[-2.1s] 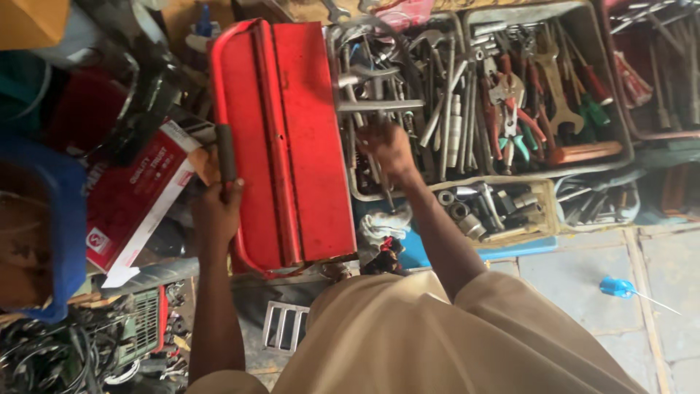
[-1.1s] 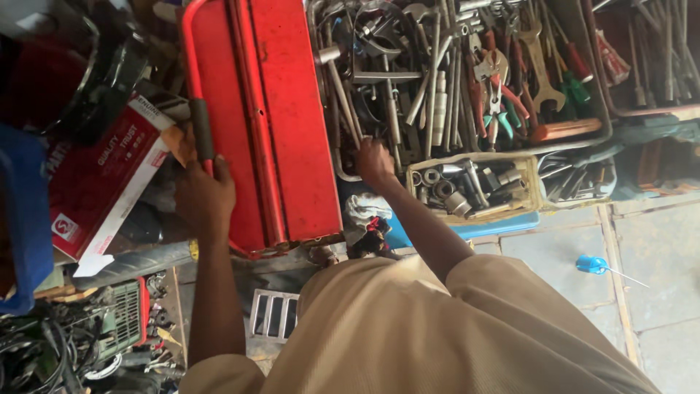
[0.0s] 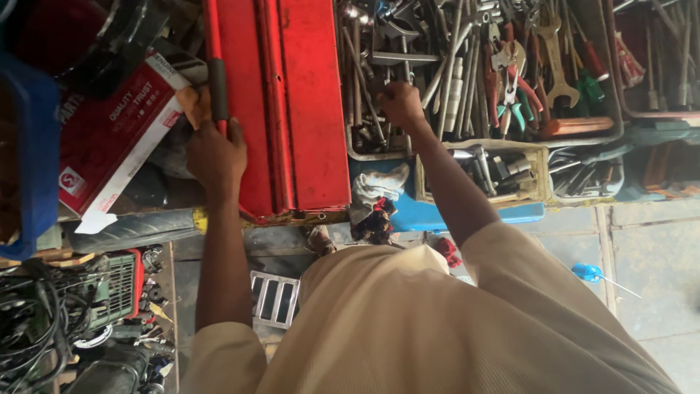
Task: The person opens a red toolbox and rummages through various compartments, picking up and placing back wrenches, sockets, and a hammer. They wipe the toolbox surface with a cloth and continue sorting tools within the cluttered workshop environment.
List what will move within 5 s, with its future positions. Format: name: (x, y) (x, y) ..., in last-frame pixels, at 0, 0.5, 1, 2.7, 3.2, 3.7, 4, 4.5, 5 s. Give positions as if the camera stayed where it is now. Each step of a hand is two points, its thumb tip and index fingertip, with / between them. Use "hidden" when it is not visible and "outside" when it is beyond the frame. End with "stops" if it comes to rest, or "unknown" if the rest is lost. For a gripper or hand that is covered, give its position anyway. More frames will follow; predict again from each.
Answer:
small dark hand tool: hidden (395, 105) outside hidden hidden hidden hidden hidden hidden
left hand: (233, 118)/(217, 133) (233, 124)/(206, 111) (238, 125)/(226, 136) (252, 112)/(243, 124) (251, 108)/(238, 117) (247, 106)/(238, 117) (248, 116)/(240, 128) (250, 130)/(228, 129) (285, 149)/(277, 161)
right hand: (380, 96)/(384, 90) (402, 101)/(397, 100) outside unknown

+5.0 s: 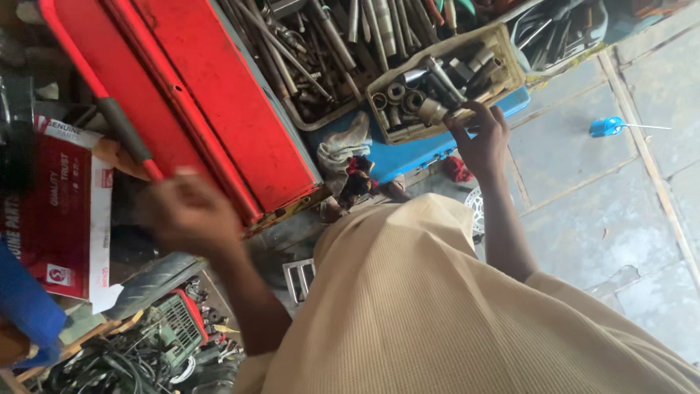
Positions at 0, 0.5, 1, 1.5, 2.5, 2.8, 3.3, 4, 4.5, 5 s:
pale checked cloth rag: (343, 144) (356, 149) (351, 124) (384, 158) (359, 95) (348, 92) (310, 54) (293, 25) (317, 36) (338, 77)
left hand: (194, 165)/(196, 179) (345, 157)/(349, 127) (356, 131)/(332, 119) (371, 158)/(353, 146) (389, 115)/(355, 44) (385, 114)/(378, 82) (339, 43)/(333, 45) (284, 20)/outside (312, 49)/(305, 15) (333, 78)/(326, 52)
right hand: (450, 120)/(465, 104) (445, 123)/(448, 120) (373, 160)/(374, 148) (351, 151)/(340, 125) (380, 94)/(368, 71) (350, 97)/(353, 100) (318, 93)/(319, 61) (346, 66)/outside (361, 65)/outside (389, 87)/(383, 1)

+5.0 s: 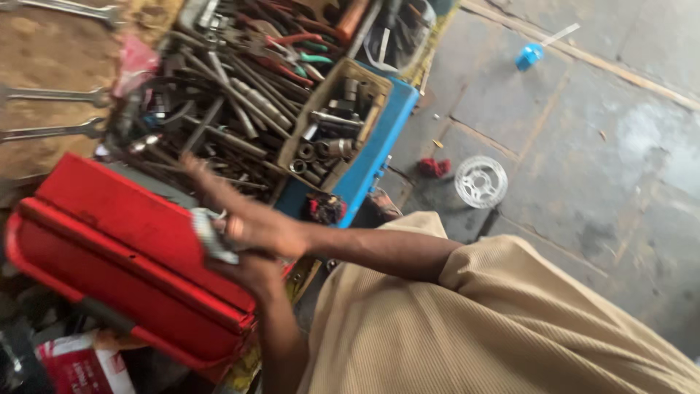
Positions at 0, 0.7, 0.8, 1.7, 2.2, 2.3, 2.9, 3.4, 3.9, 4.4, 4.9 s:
pale checked cloth rag: (214, 234) (249, 214) (245, 203) (197, 202) (233, 188) (242, 171) (238, 208) (219, 247) (199, 270) (194, 264) (198, 268)
left hand: (221, 227)/(213, 203) (252, 198)/(236, 172) (243, 194)/(225, 162) (209, 253)/(185, 189) (252, 231)/(194, 186) (267, 232)/(215, 187) (237, 215)/(201, 186) (189, 254)/(173, 239) (122, 253)/(112, 251) (157, 257)/(148, 259) (175, 273)/(170, 279)
right hand: (235, 232)/(199, 167) (262, 211)/(235, 140) (266, 218)/(236, 146) (219, 209)/(196, 183) (231, 202)/(229, 190) (234, 190)/(234, 183) (241, 212)/(233, 208) (236, 220)/(227, 216) (313, 138)/(314, 152) (319, 170)/(322, 162) (330, 183)/(333, 175)

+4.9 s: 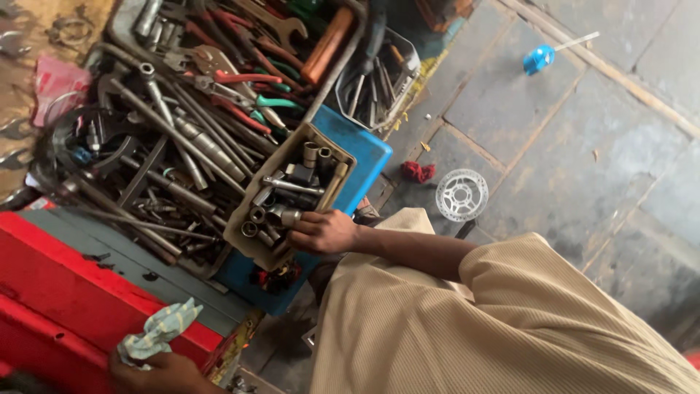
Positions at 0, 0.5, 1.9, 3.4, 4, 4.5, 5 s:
pale checked cloth rag: (159, 333) (172, 341) (182, 351) (261, 210) (165, 359) outside outside
beige tray of sockets: (290, 196) (280, 197) (278, 223) stops
dark deep socket: hidden hidden (359, 44) (295, 226) (407, 93) (408, 10) hidden
left hand: (133, 345)/(128, 348) (146, 352)/(144, 357) (154, 366)/(148, 369) (241, 227)/(219, 210) (142, 388)/(132, 384) outside outside
right hand: (295, 240)/(298, 233) (303, 243)/(304, 238) (369, 58)/(346, 48) (302, 245)/(291, 211) (422, 94)/(419, 84) (388, 19)/(392, 25) (376, 63)/(378, 57)

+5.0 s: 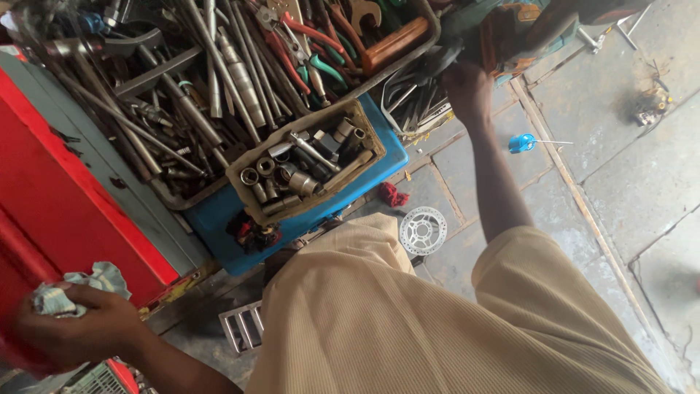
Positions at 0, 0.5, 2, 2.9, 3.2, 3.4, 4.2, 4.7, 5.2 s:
steel open-ended spanner: hidden hidden hidden hidden hidden hidden (512, 84) (459, 111) (432, 128)
long steel hex key: hidden hidden (421, 141) (417, 142) (414, 139) (419, 147) (455, 81) (436, 113) (423, 134)
left hand: (69, 292)/(42, 296) (63, 300)/(35, 307) (62, 299)/(26, 311) (60, 296)/(26, 308) (59, 298)/(33, 300) (60, 292)/(38, 296) (64, 307)/(33, 320) (58, 307)/(41, 313) (60, 301)/(32, 307)
right hand: (446, 78)/(450, 74) (435, 114)/(434, 108) (421, 122)/(408, 127) (412, 125)/(403, 128) (412, 120)/(405, 120) (418, 129)/(410, 129) (488, 73)/(474, 71) (448, 119)/(448, 113) (439, 142)/(428, 125)

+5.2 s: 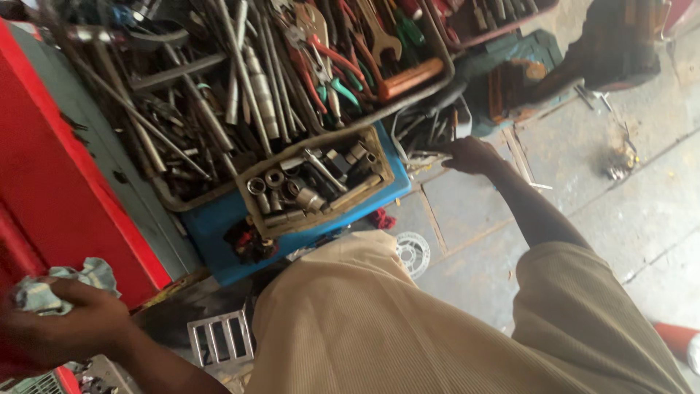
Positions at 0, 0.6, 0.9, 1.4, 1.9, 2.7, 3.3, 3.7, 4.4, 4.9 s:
steel open-ended spanner: (437, 151) (450, 139) (501, 83) (422, 106) (422, 120) (398, 124) (444, 119) (442, 114) hidden hidden
long steel hex key: (429, 155) (436, 145) (467, 112) (410, 106) (409, 118) hidden hidden hidden hidden hidden
left hand: (54, 291)/(24, 295) (63, 294)/(37, 292) (67, 291)/(39, 291) (68, 293)/(40, 294) (59, 290)/(35, 287) (59, 297)/(34, 295) (61, 286)/(35, 284) (54, 285)/(28, 288) (47, 287)/(20, 289) (46, 292)/(17, 293)
right hand: (443, 165)/(434, 148) (449, 142)/(451, 133) (476, 97)/(468, 95) (414, 118)/(404, 137) (412, 133)/(399, 145) (384, 127)/(381, 139) (449, 133)/(452, 125) (447, 126)/(450, 122) (438, 130)/(429, 125) (431, 139)/(420, 130)

